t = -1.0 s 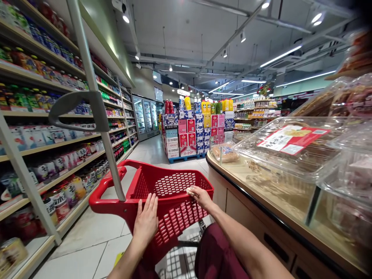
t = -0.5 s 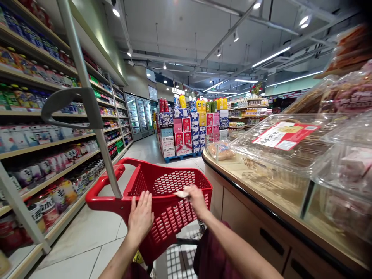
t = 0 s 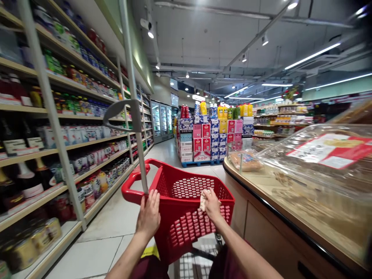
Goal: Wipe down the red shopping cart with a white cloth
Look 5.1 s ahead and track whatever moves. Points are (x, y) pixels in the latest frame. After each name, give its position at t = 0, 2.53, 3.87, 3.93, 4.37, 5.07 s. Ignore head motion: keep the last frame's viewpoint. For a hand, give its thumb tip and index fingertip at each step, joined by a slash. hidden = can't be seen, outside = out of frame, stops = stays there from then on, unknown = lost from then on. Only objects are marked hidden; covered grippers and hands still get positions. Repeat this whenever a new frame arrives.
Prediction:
red shopping cart: (180, 205) (174, 182) (185, 196) (184, 195) (181, 194) (179, 194)
white cloth: hidden (199, 190) (169, 191) (176, 190) (167, 189) (173, 190)
left hand: (159, 209)/(162, 194) (176, 201)/(181, 193) (156, 205)/(159, 191) (156, 205)/(159, 191) (148, 203)/(154, 189) (161, 207)/(163, 190)

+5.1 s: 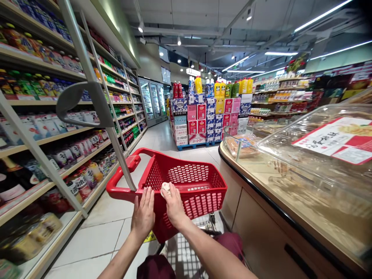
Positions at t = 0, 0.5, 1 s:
white cloth: (165, 188) (202, 183) (216, 185)
left hand: (152, 208)/(154, 190) (172, 203)/(173, 188) (173, 203)/(174, 188)
right hand: (175, 197)/(168, 189) (210, 193)/(201, 183) (225, 193)/(216, 181)

